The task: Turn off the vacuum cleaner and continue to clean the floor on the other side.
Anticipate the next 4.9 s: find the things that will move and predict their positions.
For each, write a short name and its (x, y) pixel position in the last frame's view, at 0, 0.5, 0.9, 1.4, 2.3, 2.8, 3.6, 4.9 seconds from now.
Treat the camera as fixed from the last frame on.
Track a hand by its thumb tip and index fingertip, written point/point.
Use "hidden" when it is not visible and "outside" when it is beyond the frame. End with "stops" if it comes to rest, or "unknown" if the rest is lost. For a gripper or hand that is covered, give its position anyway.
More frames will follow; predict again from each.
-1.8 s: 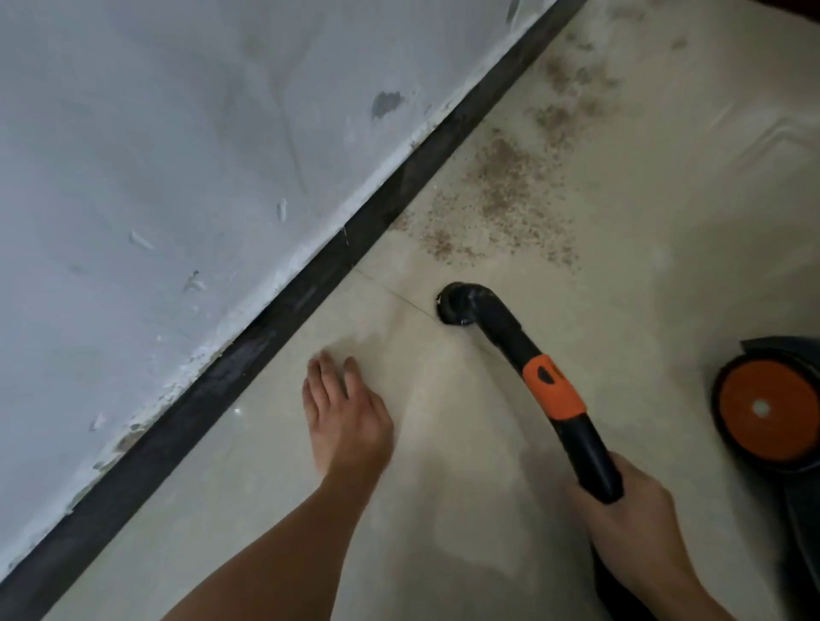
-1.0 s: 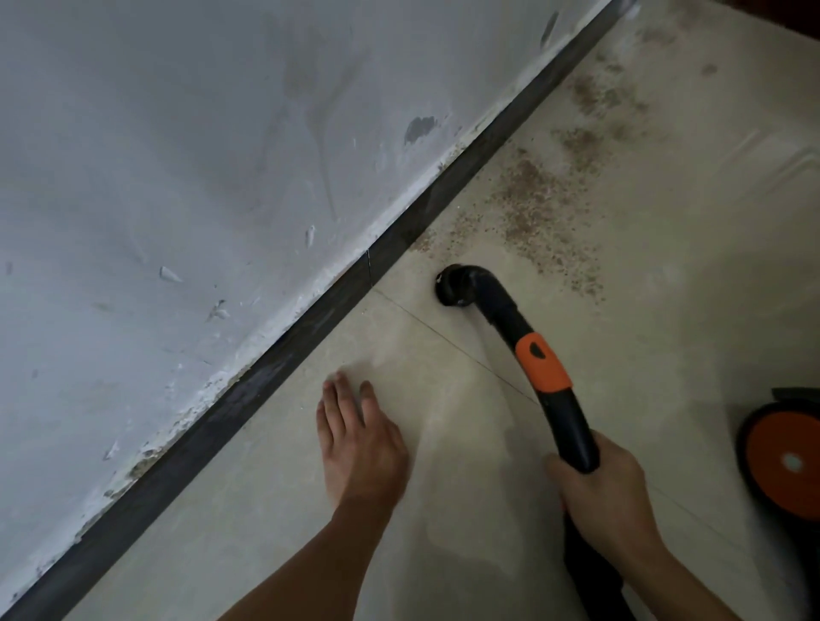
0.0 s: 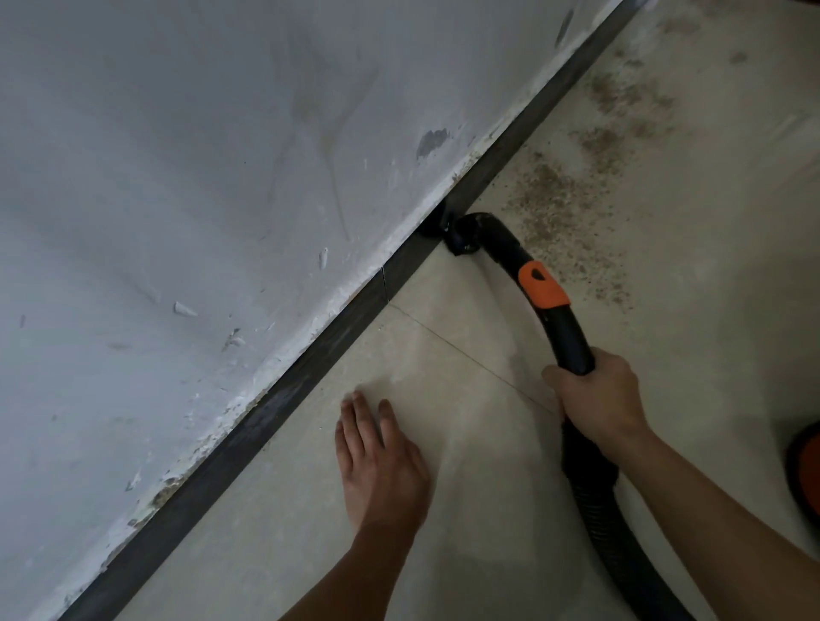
black and orange vacuum hose wand with brush: (543, 287) (563, 299) (560, 247) (629, 160) (560, 269) (544, 418) (558, 499) (747, 378)
left hand: (401, 439)/(379, 412) (401, 441)/(379, 412) (402, 441)/(378, 411) (401, 439)/(377, 411) (403, 437)/(379, 403) (394, 441)/(386, 417) (328, 541)/(329, 507) (477, 332)/(451, 315)
right hand: (548, 374)/(559, 380) (569, 390)/(580, 393) (550, 333)/(558, 336) (604, 262)/(614, 260) (551, 350)/(563, 347) (581, 534)/(602, 543) outside (741, 484)/(759, 485)

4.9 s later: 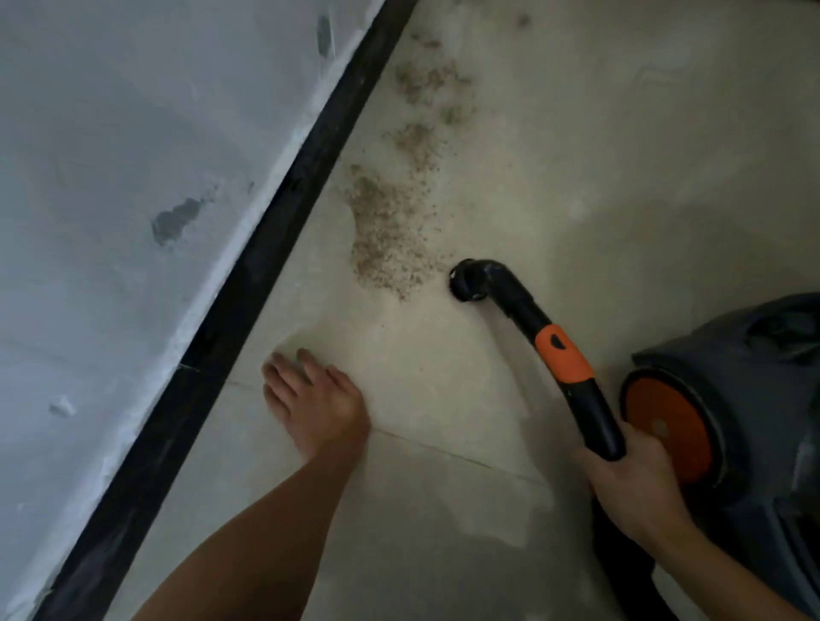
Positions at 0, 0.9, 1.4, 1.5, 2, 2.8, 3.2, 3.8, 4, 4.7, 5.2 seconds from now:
black and orange vacuum hose wand with brush: (564, 355) (526, 311) (495, 287) (474, 329) (448, 303) (469, 273) (469, 230) (442, 251) (444, 201) (404, 171) (389, 273)
right hand: (576, 457)/(586, 456) (533, 406)/(546, 413) (503, 378)/(513, 385) (491, 425)/(502, 429) (464, 393)/(475, 398) (481, 359)/(491, 366) (476, 316)/(485, 324) (458, 335)/(469, 340) (455, 279)/(461, 282) (421, 249)/(425, 247) (422, 354)/(430, 354)

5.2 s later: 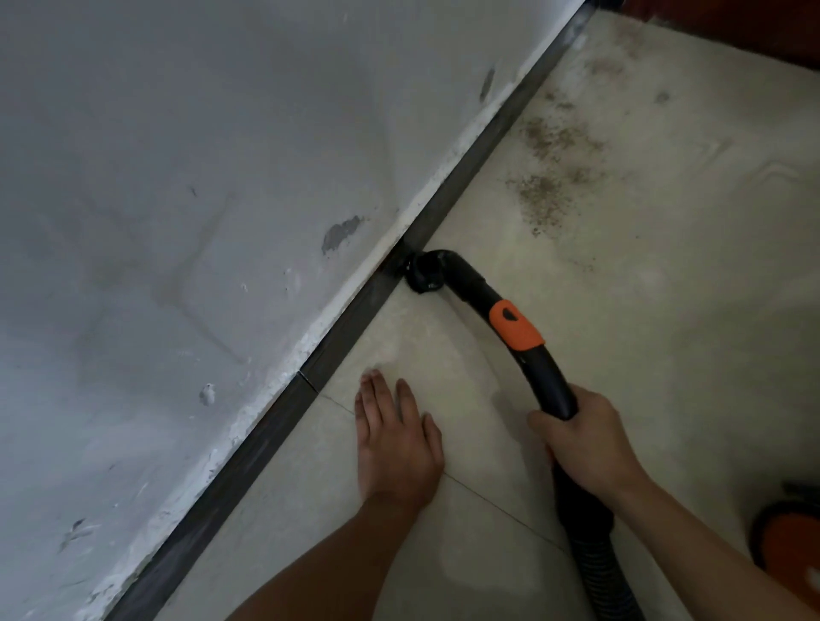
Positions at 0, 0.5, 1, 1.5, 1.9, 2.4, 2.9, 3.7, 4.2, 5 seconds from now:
black and orange vacuum hose wand with brush: (515, 327) (635, 385) (718, 430) (723, 387) (661, 375) (681, 317) (625, 297) (625, 262) (622, 244) (607, 201)
left hand: (423, 416)/(394, 391) (423, 420)/(393, 395) (435, 420)/(422, 389) (471, 336)/(456, 315) (478, 334)/(458, 310) (479, 333)/(458, 311) (479, 335)/(457, 315) (477, 267)/(459, 256) stops
right hand: (535, 421)/(549, 424) (635, 491)/(651, 495) (703, 543)/(718, 547) (702, 461)/(710, 468) (645, 451)/(656, 457) (656, 388)/(668, 400) (608, 364)/(620, 369) (604, 329)/(621, 326) (605, 304)/(621, 298) (591, 259)/(608, 258)

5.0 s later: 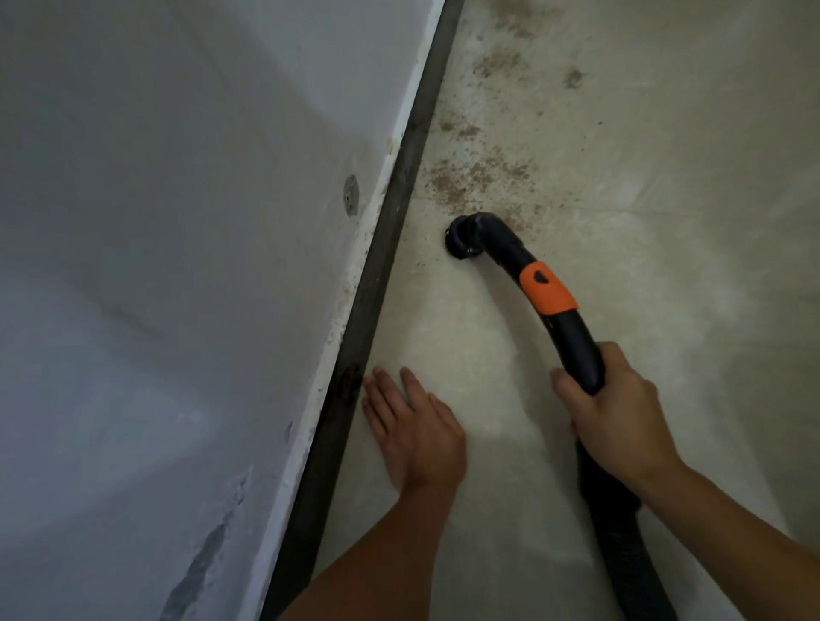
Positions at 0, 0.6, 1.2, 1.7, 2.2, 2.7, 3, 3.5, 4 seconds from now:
black and orange vacuum hose wand with brush: (547, 289) (492, 257) (718, 348) (719, 246) (641, 253) (634, 203) (576, 186) (553, 172) (577, 221)
right hand: (554, 375)/(573, 364) (510, 341)/(523, 326) (707, 452)/(731, 446) (695, 332)/(715, 328) (635, 342)/(657, 334) (626, 284)/(647, 276) (577, 262)/(596, 253) (568, 242)/(584, 230) (595, 306)/(609, 292)

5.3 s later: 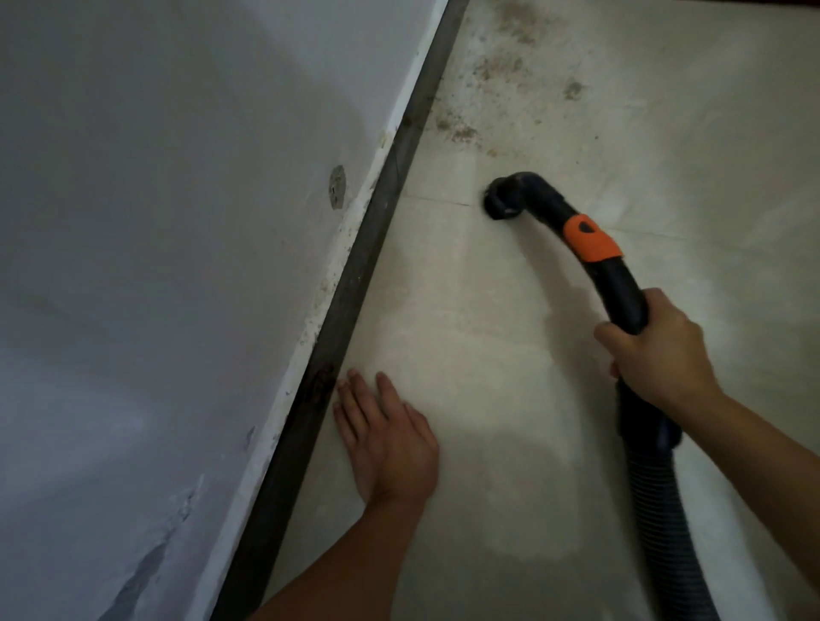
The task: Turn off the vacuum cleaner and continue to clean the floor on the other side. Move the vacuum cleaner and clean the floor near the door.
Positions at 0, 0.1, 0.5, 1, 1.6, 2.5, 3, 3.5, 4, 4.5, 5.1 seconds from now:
black and orange vacuum hose wand with brush: (592, 239) (596, 269) (614, 371) (608, 304) (613, 460) outside hidden hidden hidden hidden hidden
left hand: (403, 410)/(378, 382) (401, 411)/(377, 383) (401, 410)/(375, 384) (400, 410)/(375, 384) (401, 411)/(372, 381) outside unknown
right hand: (599, 326)/(620, 313) (603, 365)/(623, 350) (626, 476)/(649, 457) (612, 397)/(632, 383) (638, 586)/(665, 571) outside unknown

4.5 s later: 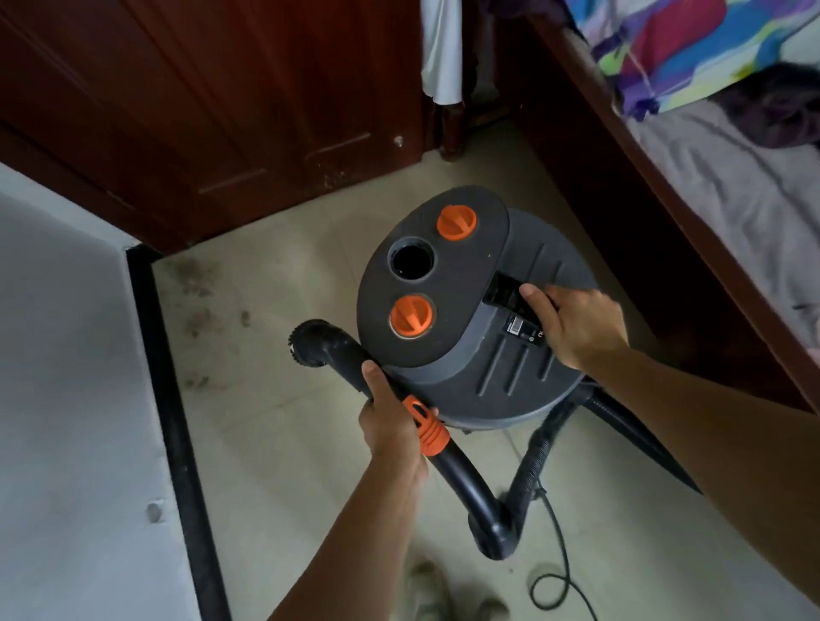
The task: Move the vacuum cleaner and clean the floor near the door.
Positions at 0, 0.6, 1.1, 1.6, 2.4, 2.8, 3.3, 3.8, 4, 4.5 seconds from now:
black and orange vacuum hose wand with brush: (425, 428) (417, 230) (325, 270) (254, 411) (301, 364) (290, 430) (293, 382) (270, 371) (256, 368) (245, 374)
gray canister vacuum cleaner with orange wheels: (477, 307) (448, 215) (332, 324) (332, 324) (332, 324) (332, 324) (332, 324) (332, 324) (332, 324) hidden
left hand: (372, 358)/(414, 386) (375, 181)/(399, 204) (284, 229)/(305, 249) (211, 396)/(233, 404) (235, 474)/(231, 474) (241, 489)/(233, 484) (233, 472)/(229, 466) (229, 443)/(216, 439) stops
right hand: (527, 286)/(536, 303) (491, 99)/(507, 138) (407, 140)/(405, 118) (275, 426)/(285, 408) (319, 384)/(321, 381) (316, 442)/(311, 437) (313, 399)/(314, 396) (290, 388)/(290, 377) (277, 385)/(278, 376) (266, 389)/(267, 382)

